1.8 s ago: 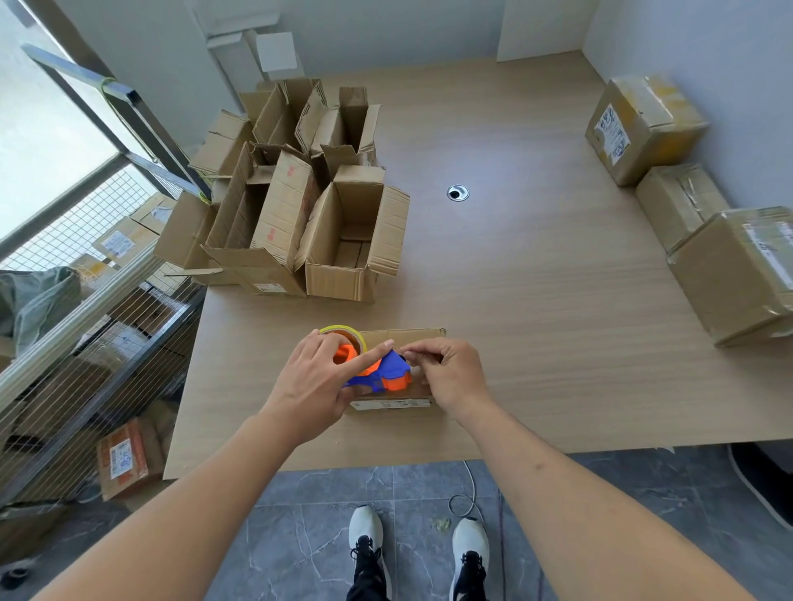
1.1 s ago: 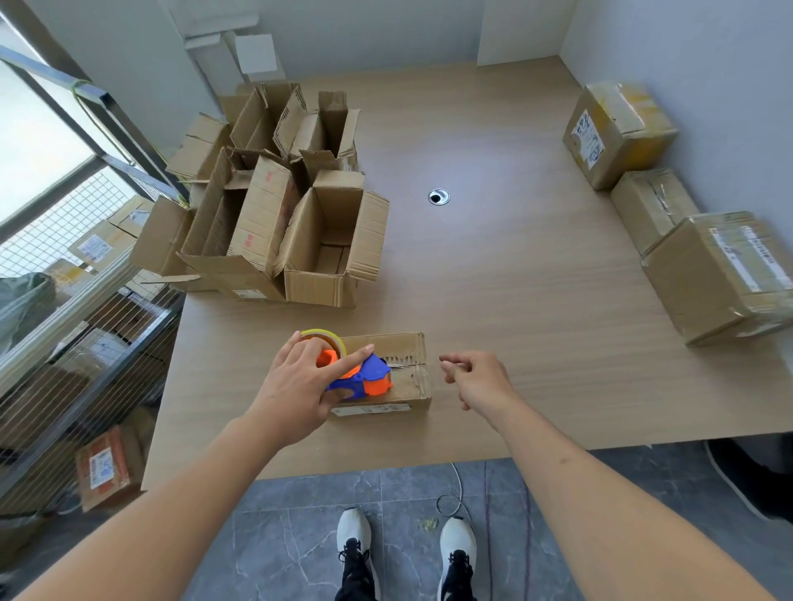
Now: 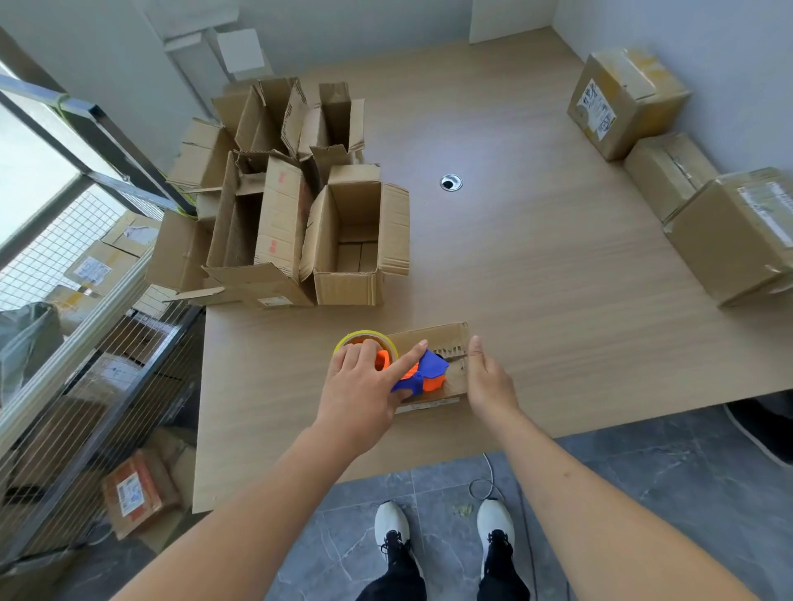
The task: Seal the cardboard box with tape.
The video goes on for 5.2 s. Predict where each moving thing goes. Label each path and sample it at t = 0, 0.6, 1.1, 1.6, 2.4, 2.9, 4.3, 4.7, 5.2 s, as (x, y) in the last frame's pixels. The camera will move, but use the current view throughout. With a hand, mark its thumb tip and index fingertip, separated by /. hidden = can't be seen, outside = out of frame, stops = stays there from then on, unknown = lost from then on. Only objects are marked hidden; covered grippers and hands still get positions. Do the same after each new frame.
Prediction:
blue and orange tape dispenser: (396, 368) (405, 375) (326, 384) (303, 401) (328, 425) (331, 448) (359, 442) (381, 456) (341, 476)
small oblong cardboard box: (424, 366) (417, 369) (412, 373) (408, 372) (432, 360) (432, 359) (408, 365) stops
left hand: (405, 386)/(416, 337) (412, 379)/(428, 334) (343, 373)/(363, 352) (311, 391)/(329, 376) (327, 422)/(344, 391) (335, 428)/(347, 425) (343, 459)/(371, 399) (370, 460)/(395, 396) (335, 476)/(373, 424)
right hand: (478, 338)/(467, 352) (455, 337)/(462, 308) (452, 338)/(453, 316) (455, 340)/(466, 313) (372, 371)/(403, 320) (369, 374)/(403, 321) (394, 405)/(383, 398) (418, 404)/(419, 408) (455, 422)/(452, 428)

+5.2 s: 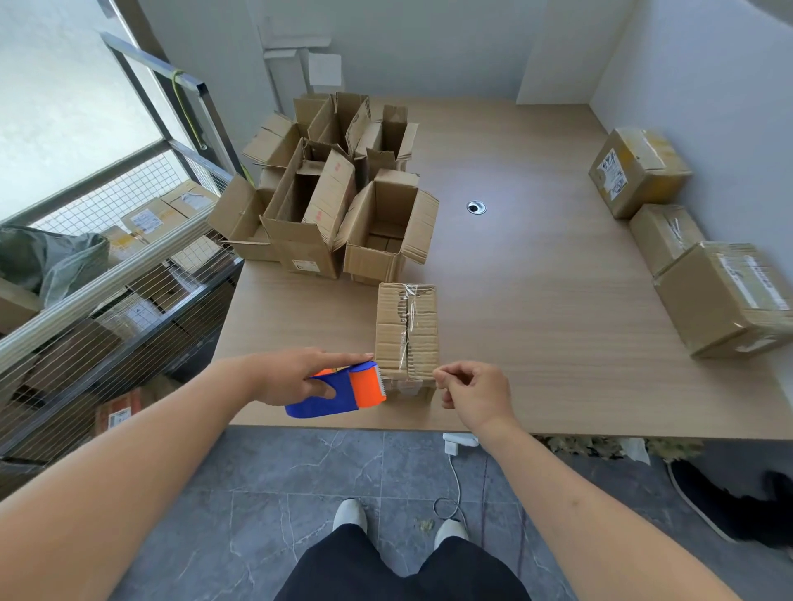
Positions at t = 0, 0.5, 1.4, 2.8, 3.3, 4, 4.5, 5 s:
blue and orange tape dispenser: (337, 390) (319, 388) (341, 380) (344, 387) (338, 373) (309, 342) (307, 339) (315, 346)
small oblong cardboard box: (406, 337) (406, 337) (406, 337) (413, 323) (416, 323) (417, 343) (398, 328) (398, 335)
left hand: (332, 391)/(372, 355) (317, 382)/(352, 354) (346, 372)/(373, 345) (351, 370)/(369, 357) (346, 355)/(358, 342) (309, 341)/(331, 301) (296, 349)/(328, 307) (304, 358)/(337, 316)
right hand: (439, 377)/(435, 378) (450, 370)/(447, 371) (457, 371)/(463, 351) (397, 365)/(395, 328) (393, 365)/(392, 331) (425, 350)/(412, 341) (396, 377)/(377, 337) (402, 378)/(384, 361)

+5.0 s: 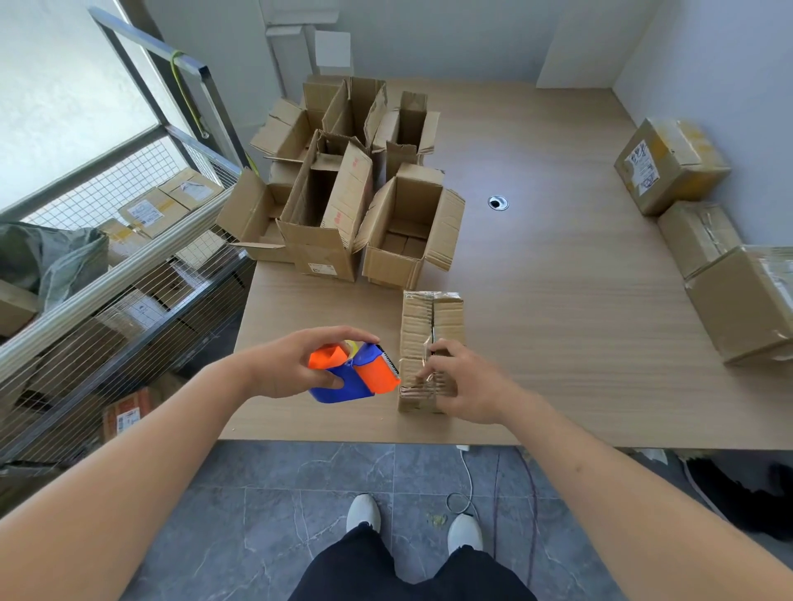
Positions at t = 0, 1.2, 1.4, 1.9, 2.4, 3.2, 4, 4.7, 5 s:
blue and orange tape dispenser: (352, 372) (370, 413) (367, 414) (371, 410) (390, 412) (358, 405) (339, 402) (358, 386) (370, 388)
left hand: (340, 384)/(375, 339) (366, 407)/(406, 373) (366, 407)/(405, 376) (373, 398)/(410, 370) (405, 404)/(433, 369) (369, 400)/(397, 371) (349, 397)/(377, 371) (365, 377)/(395, 352) (376, 381)/(406, 357)
right hand: (439, 398)/(419, 380) (467, 393)/(466, 396) (469, 396)/(469, 401) (475, 394)/(475, 398) (484, 396)/(485, 401) (475, 397)/(472, 401) (476, 398)/(475, 398) (465, 378)/(477, 351) (458, 377)/(454, 339)

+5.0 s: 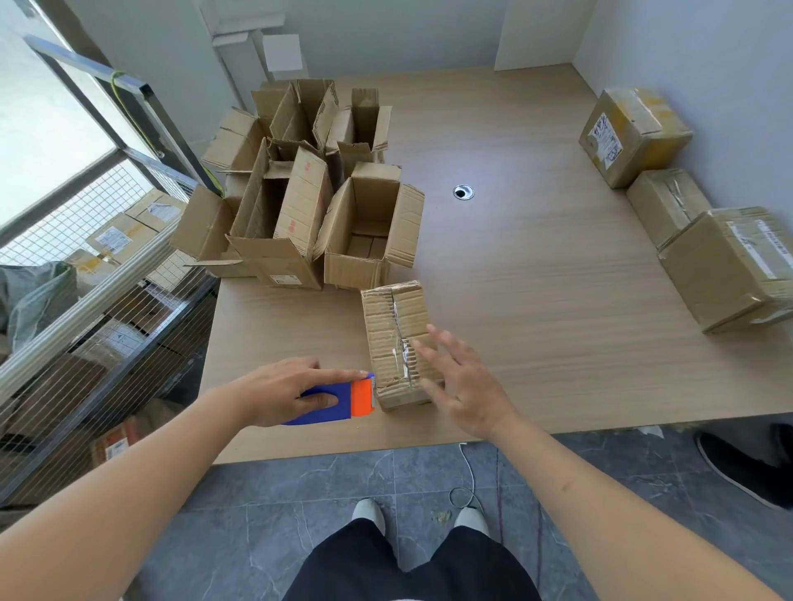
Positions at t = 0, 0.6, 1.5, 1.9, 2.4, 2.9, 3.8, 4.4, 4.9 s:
blue and orange tape dispenser: (330, 400) (327, 416) (329, 428) (330, 416) (347, 386) (341, 394) stops
small oblong cardboard box: (403, 343) (406, 340) (400, 339) (409, 343) (411, 341) (408, 347) (419, 347) (424, 336) (444, 339)
left hand: (337, 393)/(365, 364) (325, 413)/(349, 380) (339, 404)/(349, 380) (330, 405)/(339, 370) (361, 392)/(353, 353) (376, 398)/(380, 381) (424, 404)/(413, 371) (449, 387)/(448, 362) (464, 397)/(468, 355)
right hand: (423, 378)/(416, 340) (401, 389)/(397, 350) (375, 398)/(382, 370) (383, 398)/(388, 371) (377, 389)/(389, 364) (388, 429)/(387, 355) (457, 403)/(461, 379) (472, 382)/(469, 363) (488, 367)/(496, 348)

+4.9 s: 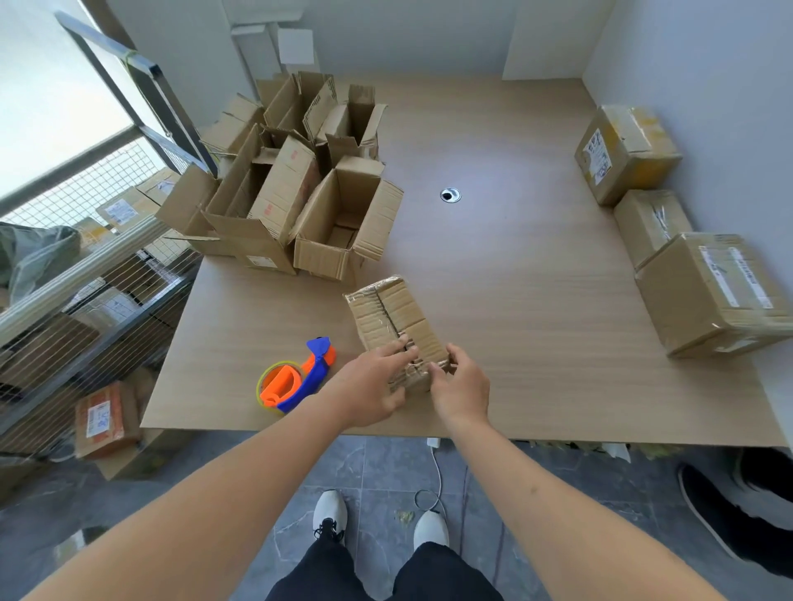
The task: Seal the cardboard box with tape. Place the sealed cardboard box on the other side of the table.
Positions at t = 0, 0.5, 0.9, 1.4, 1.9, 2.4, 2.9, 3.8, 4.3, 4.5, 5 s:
small oblong cardboard box: (396, 332) (411, 356) (402, 346) (417, 349) (409, 343) (411, 339) (410, 332) (411, 324) (410, 320) (410, 319) (399, 321)
left hand: (402, 388)/(414, 348) (401, 364)/(401, 325) (391, 368)/(378, 331) (375, 362)/(362, 323) (366, 372)/(369, 337) (367, 383)/(377, 364) (370, 401)/(383, 374) (364, 381)/(386, 346) (349, 368)/(360, 334) (351, 360)/(361, 324) (337, 326)/(343, 289)
right hand: (432, 362)/(445, 345) (473, 353)/(476, 322) (446, 347)/(445, 299) (402, 341)/(429, 304) (394, 356)/(412, 315) (387, 396)/(403, 328) (417, 398)/(416, 343) (381, 383)/(429, 314) (382, 367)/(426, 317) (377, 362)/(427, 317) (371, 345)/(410, 299)

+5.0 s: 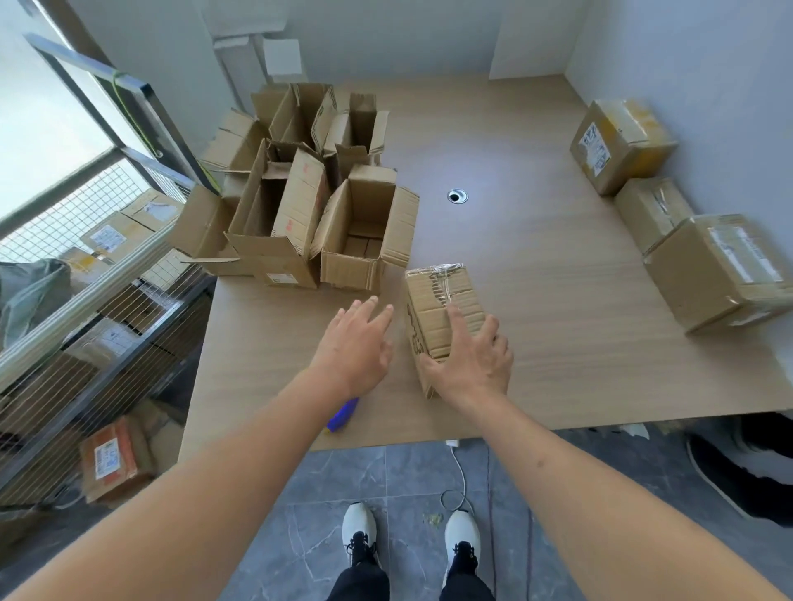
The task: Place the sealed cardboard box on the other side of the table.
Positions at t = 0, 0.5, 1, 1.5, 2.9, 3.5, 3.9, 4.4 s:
small oblong cardboard box: (446, 326) (500, 266) (721, 177) outside (641, 106) (610, 104) (607, 109) (633, 82)
left hand: (386, 337)/(386, 300) (404, 254)/(406, 206) (573, 168)/(564, 109) (695, 181)/(672, 139) (586, 125)/(570, 115) (575, 128)/(561, 121) (570, 137)/(556, 131) (582, 112)/(566, 106)
right hand: (421, 353)/(454, 304) (457, 275)/(513, 220) (636, 183)/(708, 117) (760, 195)/outside (611, 129)/(623, 115) (580, 131)/(594, 122) (580, 133)/(592, 129) (601, 107)/(602, 108)

